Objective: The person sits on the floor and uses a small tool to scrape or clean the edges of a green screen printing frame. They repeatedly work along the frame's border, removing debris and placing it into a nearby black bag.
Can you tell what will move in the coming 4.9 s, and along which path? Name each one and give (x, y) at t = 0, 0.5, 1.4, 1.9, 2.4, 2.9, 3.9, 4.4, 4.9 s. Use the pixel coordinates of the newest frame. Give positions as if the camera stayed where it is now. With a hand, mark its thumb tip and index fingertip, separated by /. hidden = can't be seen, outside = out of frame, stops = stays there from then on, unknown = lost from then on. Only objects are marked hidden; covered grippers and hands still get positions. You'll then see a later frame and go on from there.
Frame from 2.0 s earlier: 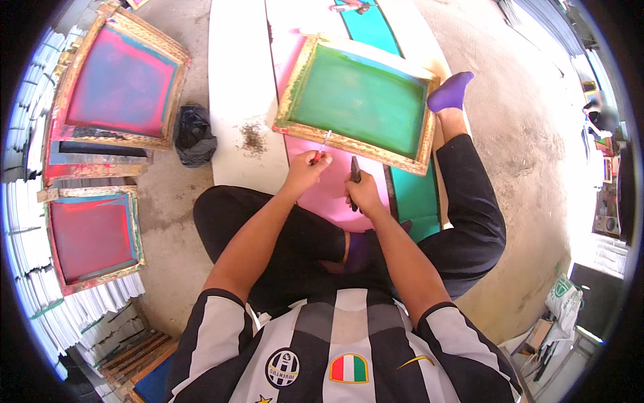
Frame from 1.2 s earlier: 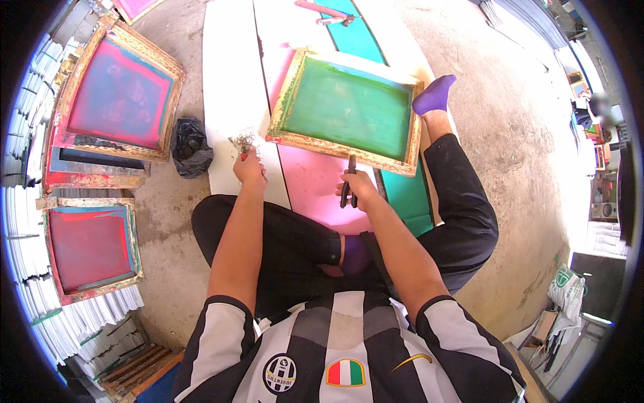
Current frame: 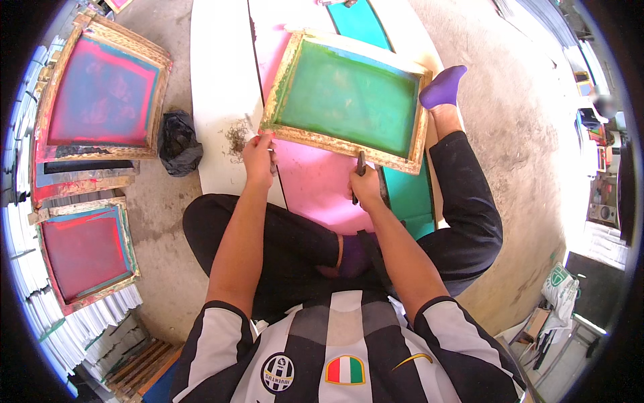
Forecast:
black-handled pliers: (360, 172) (323, 185) (367, 170) (367, 170) (358, 166) (324, 184) (374, 171) (381, 166) (384, 164)
small red-handled screwdriver: (257, 138) (297, 155) (232, 151) (240, 147) (249, 145) (300, 160) (226, 153) (230, 151) (234, 147)
left hand: (270, 133)/(273, 142) (314, 159)/(311, 162) (237, 136)/(242, 149) (246, 132)/(251, 144) (257, 132)/(260, 143) (316, 161)/(314, 164) (233, 142)/(238, 147) (237, 138)/(242, 145) (241, 134)/(247, 141)
right hand: (352, 172)/(352, 175) (314, 191)/(312, 184) (360, 165)/(360, 171) (358, 172)/(361, 175) (355, 171)/(357, 173) (323, 191)/(324, 189) (367, 170)/(370, 175) (374, 165)/(379, 175) (378, 171)/(381, 174)

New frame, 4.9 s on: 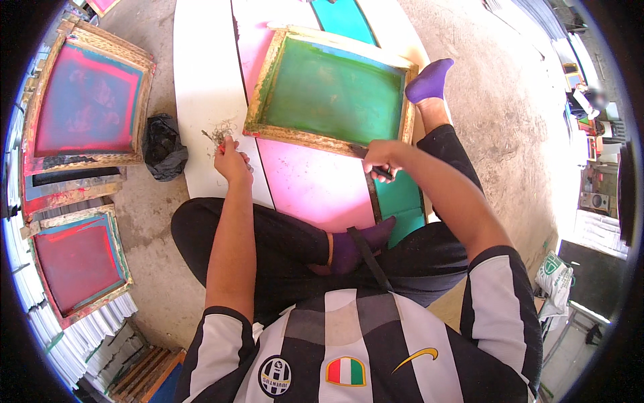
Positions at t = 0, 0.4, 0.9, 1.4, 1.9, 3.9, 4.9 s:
black-handled pliers: (372, 160) (358, 164) (353, 166) (312, 180) (342, 176) (319, 173) (328, 173)
small red-handled screwdriver: (220, 148) (228, 145) (234, 147) (282, 159) (221, 153) (230, 148) (219, 153)
left hand: (227, 135)/(233, 142) (235, 133)/(240, 139) (243, 136)/(246, 143) (298, 158)/(298, 162) (230, 141)/(234, 149) (243, 138)/(246, 148) (229, 140)/(232, 150)
right hand: (366, 167)/(370, 170) (358, 171)/(360, 174) (350, 171)/(354, 169) (308, 189)/(308, 184) (332, 172)/(333, 176) (313, 177)/(317, 182) (318, 175)/(318, 173)

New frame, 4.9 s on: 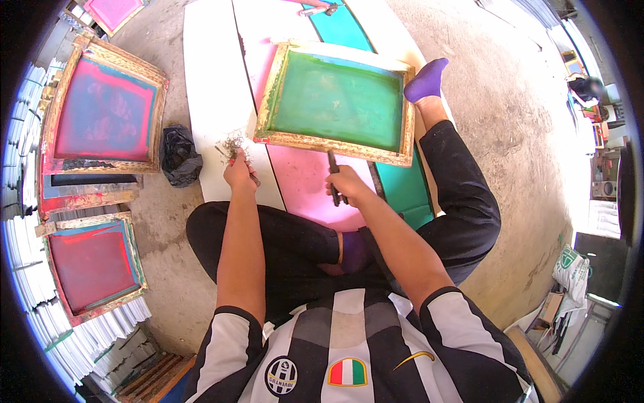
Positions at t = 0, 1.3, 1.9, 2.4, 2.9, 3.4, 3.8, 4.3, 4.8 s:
black-handled pliers: (335, 175) (354, 162) (354, 170) (358, 167) (357, 166) (351, 167) (323, 182) (345, 173) (345, 166)
small red-handled screwdriver: (231, 161) (269, 151) (278, 156) (281, 153) (283, 151) (280, 152) (297, 162) (246, 158) (237, 158)
left hand: (241, 149)/(243, 158) (280, 145)/(279, 153) (289, 153)/(286, 161) (292, 150)/(289, 160) (296, 147)/(293, 158) (294, 145)/(292, 154) (310, 160)/(309, 166) (260, 147)/(259, 154) (244, 146)/(249, 154)
right hand: (326, 178)/(326, 177) (350, 169)/(354, 171) (348, 172)/(348, 176) (353, 170)/(354, 171) (355, 169)/(356, 176) (347, 171)/(349, 172) (319, 188)/(318, 190) (335, 170)/(337, 174) (337, 163)/(340, 167)

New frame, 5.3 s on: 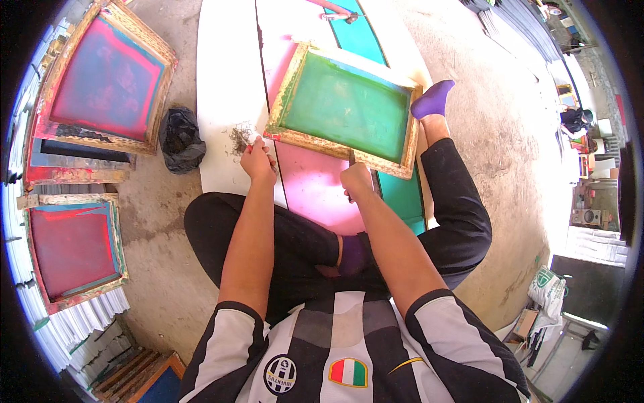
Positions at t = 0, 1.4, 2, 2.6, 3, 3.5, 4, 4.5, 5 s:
black-handled pliers: (352, 169) (320, 180) (314, 183) (349, 176) (349, 173) (352, 168) (348, 171) (314, 178) (343, 173)
small red-handled screwdriver: (249, 148) (294, 157) (282, 153) (228, 155) (233, 153) (250, 148) (257, 147) (288, 155) (230, 155)
left hand: (259, 137)/(262, 144) (313, 157)/(311, 157) (296, 148)/(294, 155) (235, 140)/(241, 149) (241, 140)/(245, 147) (260, 138)/(262, 147) (274, 138)/(274, 147) (303, 154)/(301, 156) (241, 143)/(243, 150)
right hand: (347, 175)/(346, 179) (313, 187)/(313, 187) (308, 181)/(301, 183) (344, 177)/(339, 168) (343, 175)/(342, 173) (346, 170)/(344, 172) (340, 177)/(338, 176) (307, 183)/(302, 178) (335, 171)/(335, 174)

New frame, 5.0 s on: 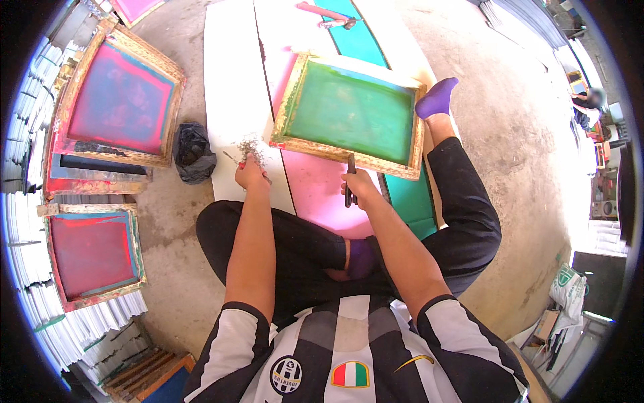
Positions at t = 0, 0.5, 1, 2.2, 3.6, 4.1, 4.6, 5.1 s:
black-handled pliers: (351, 177) (353, 173) (354, 173) (324, 186) (355, 177) (326, 181) (314, 183) (347, 179)
small red-handled screwdriver: (240, 165) (255, 158) (265, 156) (284, 158) (273, 156) (295, 161) (280, 156) (251, 163)
left hand: (251, 153)/(253, 160) (264, 149)/(263, 156) (275, 146)/(276, 155) (297, 151)/(296, 162) (281, 146)/(283, 157) (308, 154)/(307, 164) (289, 151)/(290, 158) (256, 150)/(262, 156)
right hand: (343, 176)/(343, 179) (348, 177)/(348, 182) (351, 179)/(354, 178) (317, 187)/(314, 184) (353, 180)/(353, 187) (323, 187)/(322, 188) (305, 187)/(305, 182) (338, 176)/(339, 180)

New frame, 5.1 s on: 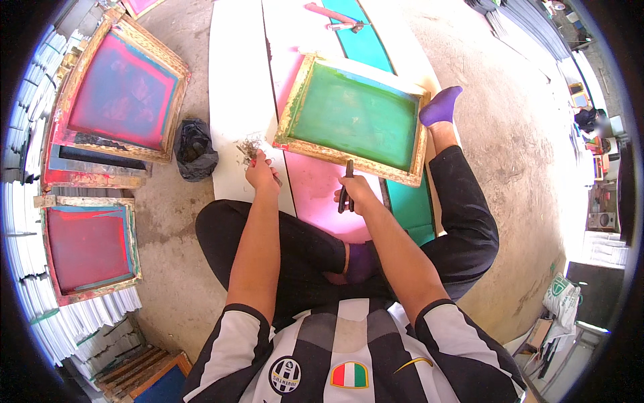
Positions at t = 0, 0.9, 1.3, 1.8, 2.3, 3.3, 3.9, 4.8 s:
black-handled pliers: (348, 183) (351, 176) (344, 184) (326, 191) (355, 185) (358, 179) (349, 179) (316, 184)
small red-handled screwdriver: (253, 162) (262, 159) (289, 157) (296, 163) (245, 164) (259, 157) (264, 157) (288, 161)
left hand: (259, 149)/(264, 156) (268, 149)/(274, 155) (302, 152)/(301, 157) (311, 158)/(309, 167) (248, 151)/(256, 157) (265, 146)/(272, 152) (271, 145)/(277, 152) (302, 158)/(300, 162)
right hand: (339, 179)/(340, 183) (349, 179)/(347, 184) (337, 189)/(335, 186) (318, 190)/(315, 188) (347, 178)/(345, 180) (350, 182)/(353, 186) (345, 185)/(345, 190) (308, 191)/(305, 187)

